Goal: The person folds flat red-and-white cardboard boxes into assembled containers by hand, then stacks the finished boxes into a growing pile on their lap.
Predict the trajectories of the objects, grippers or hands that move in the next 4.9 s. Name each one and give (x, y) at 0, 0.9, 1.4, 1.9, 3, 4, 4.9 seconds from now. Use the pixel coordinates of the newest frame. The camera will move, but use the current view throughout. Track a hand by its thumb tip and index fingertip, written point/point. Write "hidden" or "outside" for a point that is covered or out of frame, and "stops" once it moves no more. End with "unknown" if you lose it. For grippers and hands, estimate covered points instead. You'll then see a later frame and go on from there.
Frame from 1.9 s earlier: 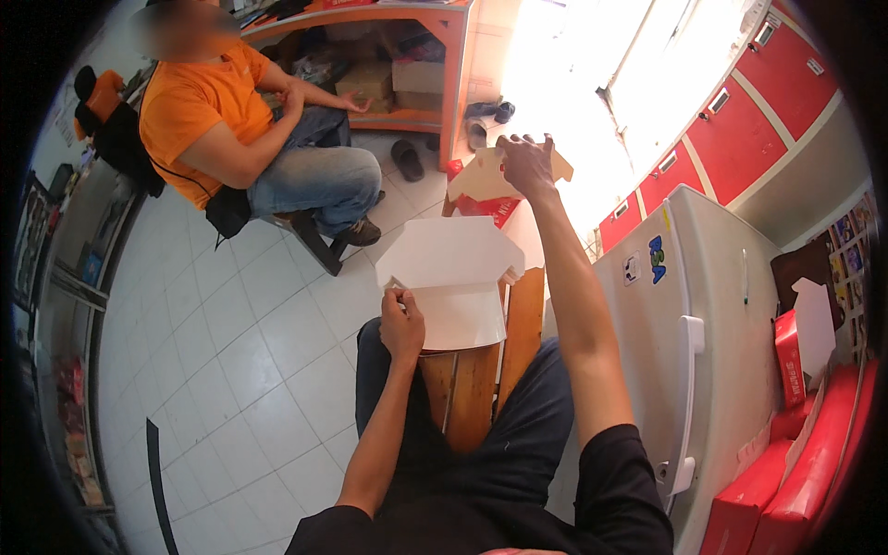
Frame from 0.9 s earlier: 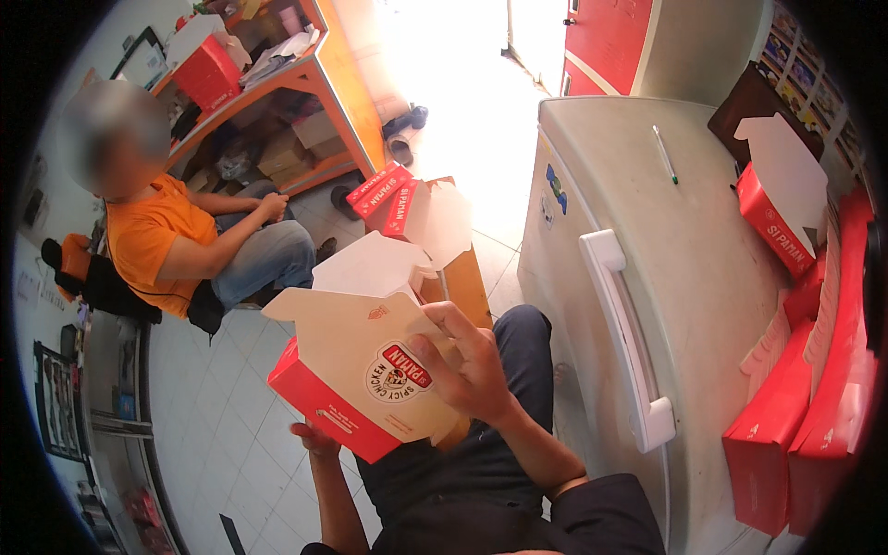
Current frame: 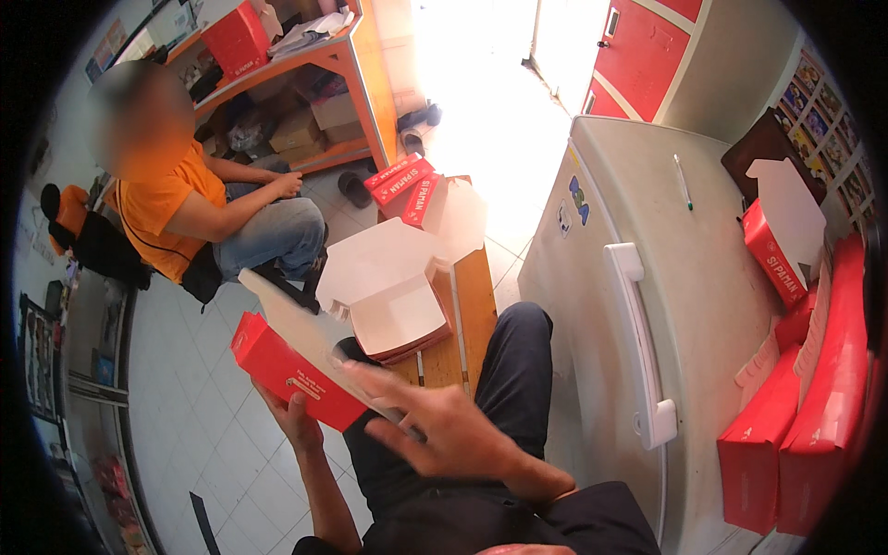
stack of nested red-and-white boxes: (388, 287) (388, 287) (389, 290) (410, 332) (367, 319) (373, 324) (391, 296)
red-and-white cardboard box: (308, 358) (519, 400) (503, 346) (390, 270) (408, 278) (392, 289) (386, 291)
left hand: (294, 394)/(263, 362) (400, 376)/(404, 340) (378, 355)/(385, 354) (413, 358)/(406, 345) (414, 357)/(401, 351) (419, 358)/(394, 333) (374, 338)/(368, 324)
right hand: (368, 430)/(360, 374) (473, 356)/(470, 331) (513, 370)/(516, 353) (436, 275)/(436, 245) (447, 269)/(451, 247) (407, 343)/(421, 337) (431, 256)/(438, 257)

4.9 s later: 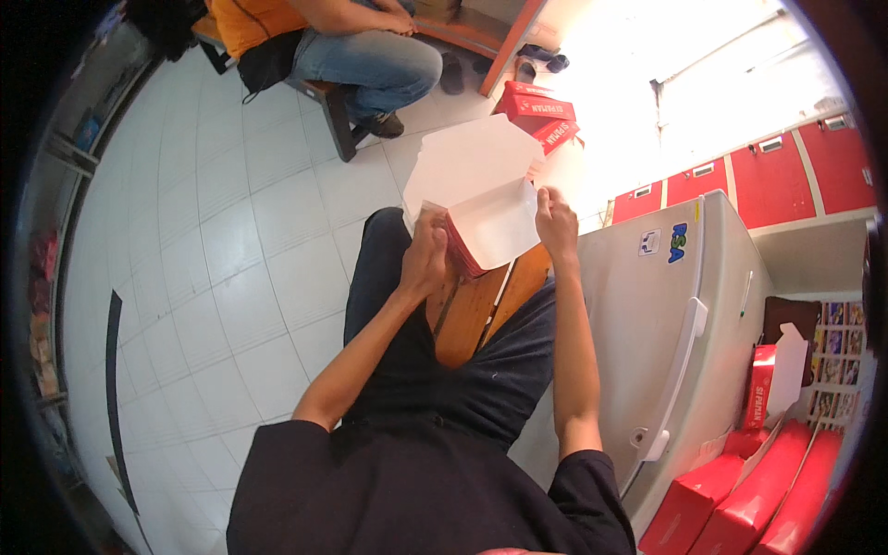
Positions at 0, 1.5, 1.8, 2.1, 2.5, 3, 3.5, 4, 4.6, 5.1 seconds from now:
stack of nested red-and-white boxes: (476, 197) (487, 220) (490, 210) (480, 210) (467, 256) (426, 244) (440, 236) (429, 217) stops
red-and-white cardboard box: (479, 191) (483, 221) (487, 211) (479, 208) hidden hidden hidden hidden hidden hidden
red-and-white cardboard box: (558, 142) (558, 142) (570, 152) (574, 144) (502, 187) (470, 200) (490, 199) stops
left hand: (444, 228)/(438, 209) (434, 212)/(429, 219) (446, 225)/(434, 215) (434, 265)/(437, 252) (435, 265)/(441, 256) (451, 282)/(454, 270) (462, 286)/(449, 276) (465, 281)/(457, 272) (468, 286)/(465, 274) (468, 286)/(458, 255)
right hand: (540, 191)/(539, 194) (560, 156)/(547, 159) (588, 165)/(583, 160) (581, 215)/(584, 197) (541, 229)/(543, 217) (519, 216)/(521, 200) (535, 217)/(539, 196) (477, 289)/(480, 273) (477, 285)/(479, 275) (462, 242)/(477, 242)

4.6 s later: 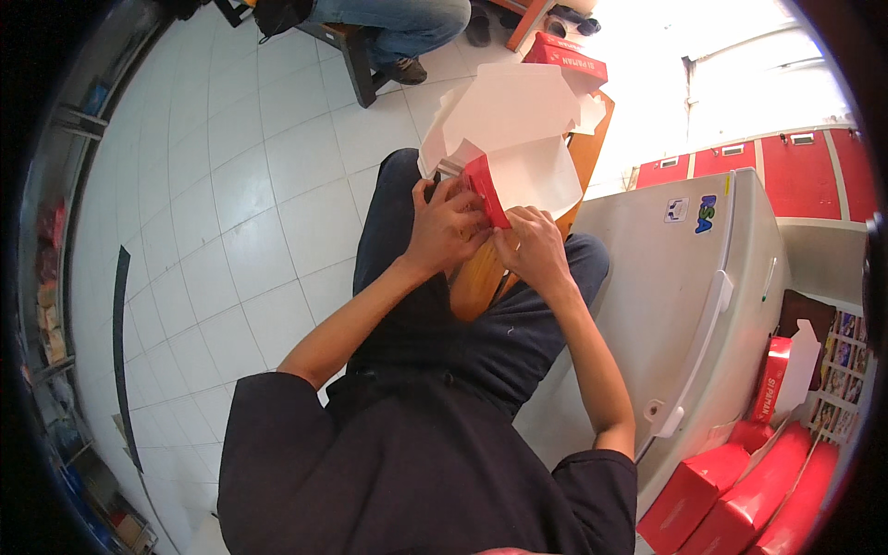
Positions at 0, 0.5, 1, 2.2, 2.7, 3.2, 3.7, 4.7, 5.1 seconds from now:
stack of nested red-and-white boxes: (447, 150) (450, 152) (458, 150) (503, 149) (501, 144) (511, 141) (511, 145) (507, 154) (515, 159)
left hand: (488, 232)/(486, 219) (489, 232)/(480, 199) (496, 231)/(483, 177) (474, 212)/(460, 167) (470, 193)/(453, 148) (471, 111)/(461, 105) (463, 122)/(457, 126) (464, 130)/(454, 140) (470, 144)/(463, 154)
right hand: (499, 231)/(501, 222) (485, 185)/(501, 187) (491, 180)/(507, 175) (453, 168)/(469, 175) (478, 142)/(488, 146) (564, 156)/(565, 160) (563, 167)/(561, 168) (577, 173)/(559, 188) (616, 95)/(599, 87)

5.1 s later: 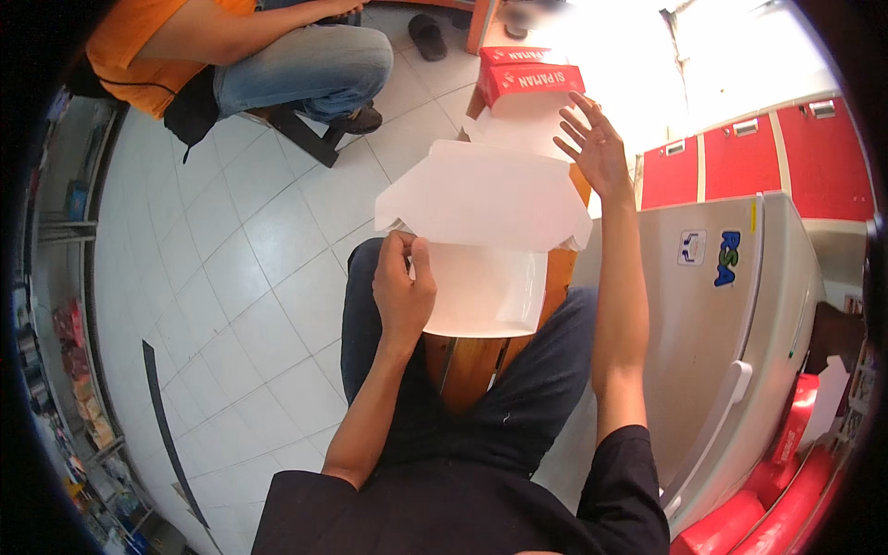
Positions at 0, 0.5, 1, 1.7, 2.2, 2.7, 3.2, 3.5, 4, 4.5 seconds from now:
stack of nested red-and-white boxes: (480, 243) (483, 240) (468, 266) (432, 300) (400, 301) (409, 290) (406, 295) (409, 276) (419, 248) (427, 253)
red-and-white cardboard box: (480, 240) (483, 237) (468, 263) hidden hidden hidden hidden hidden hidden hidden
red-and-white cardboard box: (531, 97) (586, 106) (540, 189) (467, 227) (455, 233) (479, 231) (481, 269) (490, 249) (492, 242) (497, 250)
left hand: (421, 241)/(418, 250) (426, 241)/(413, 242) (424, 312)/(415, 289) (430, 329)/(430, 324) (435, 334)/(436, 327) (440, 341)/(432, 335) (449, 340)/(438, 333) (459, 348)/(450, 337) (453, 334)/(437, 294) (462, 332)/(439, 288)
right hand: (597, 107)/(575, 96) (648, 119)/(648, 103) (567, 279)/(563, 255) (548, 251)/(562, 225) (542, 254)/(542, 242) (549, 246)/(554, 212) (544, 250)/(571, 210) (478, 354)/(475, 324) (445, 311)/(463, 297) (460, 313)/(474, 306)

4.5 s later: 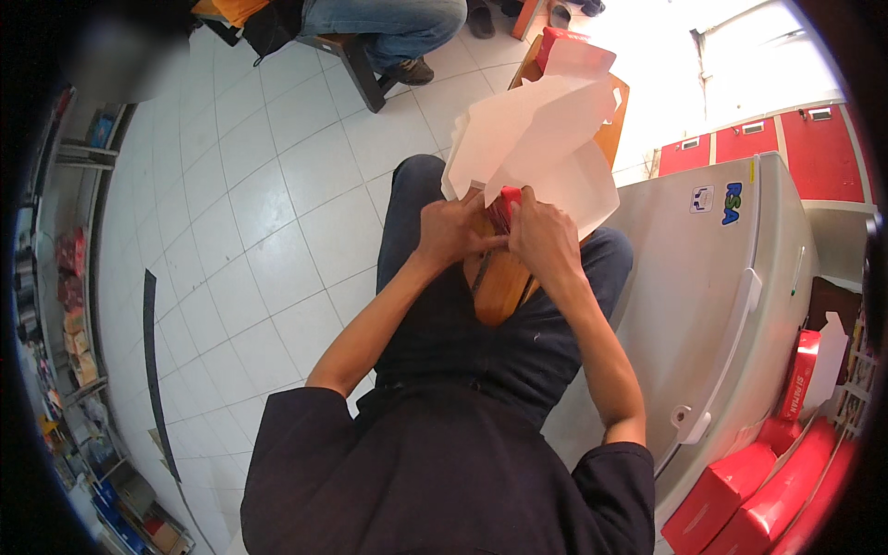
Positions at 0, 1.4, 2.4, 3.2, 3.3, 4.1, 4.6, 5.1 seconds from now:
stack of nested red-and-white boxes: (486, 160) (537, 146) (533, 141) (538, 141) stops
red-and-white cardboard box: (552, 155) (538, 138) stops
left hand: (506, 238)/(492, 193) (472, 130)/(466, 132) (468, 129)/(456, 136) (479, 140)/(471, 138) (478, 141)/(472, 140) unknown
right hand: (514, 207)/(524, 206) (584, 160)/(576, 172) (575, 145)/(571, 175) (579, 154)/(575, 170) (578, 155)/(574, 171) (581, 157)/(576, 179) stops

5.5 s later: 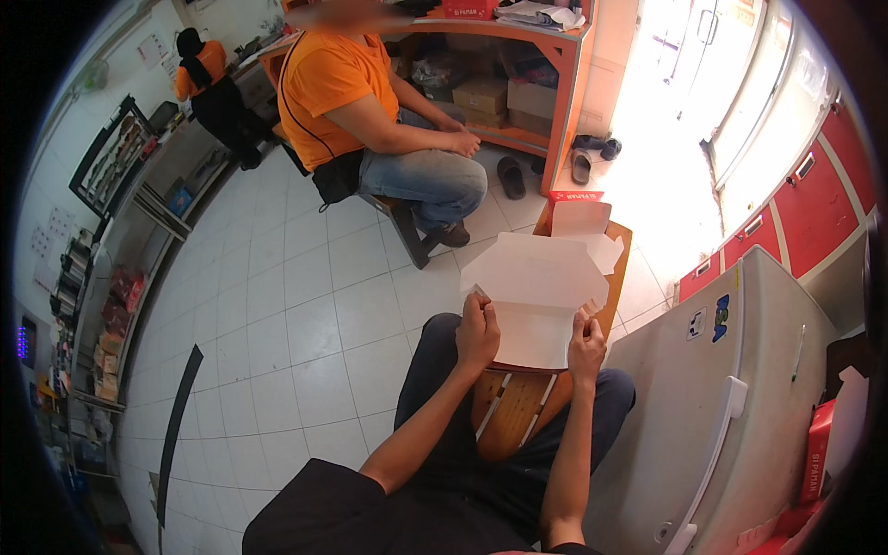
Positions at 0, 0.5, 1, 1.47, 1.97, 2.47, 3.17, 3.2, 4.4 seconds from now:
stack of nested red-and-white boxes: (534, 302) (532, 314) (532, 314) (532, 314) (532, 314) (532, 314) hidden hidden (499, 334)
red-and-white cardboard box: (583, 221) (583, 221) (583, 221) (583, 221) (598, 216) (497, 214) (508, 319) (517, 319) (543, 284)
left hand: (489, 304)/(484, 303) (471, 316)/(472, 309) (463, 344)/(461, 343) (466, 346)/(462, 345) (467, 345)/(464, 344) (454, 350)/(419, 296) (428, 419)/(404, 314) (428, 415)/(403, 298) (489, 356)/(494, 351)
right hand: (580, 312)/(578, 331) (608, 316)/(590, 332) (618, 246)/(618, 247) (591, 204)/(588, 200) (621, 200)/(619, 193) (559, 285)/(548, 286) (509, 457)/(602, 340) (516, 458)/(610, 337) (584, 313)/(591, 304)

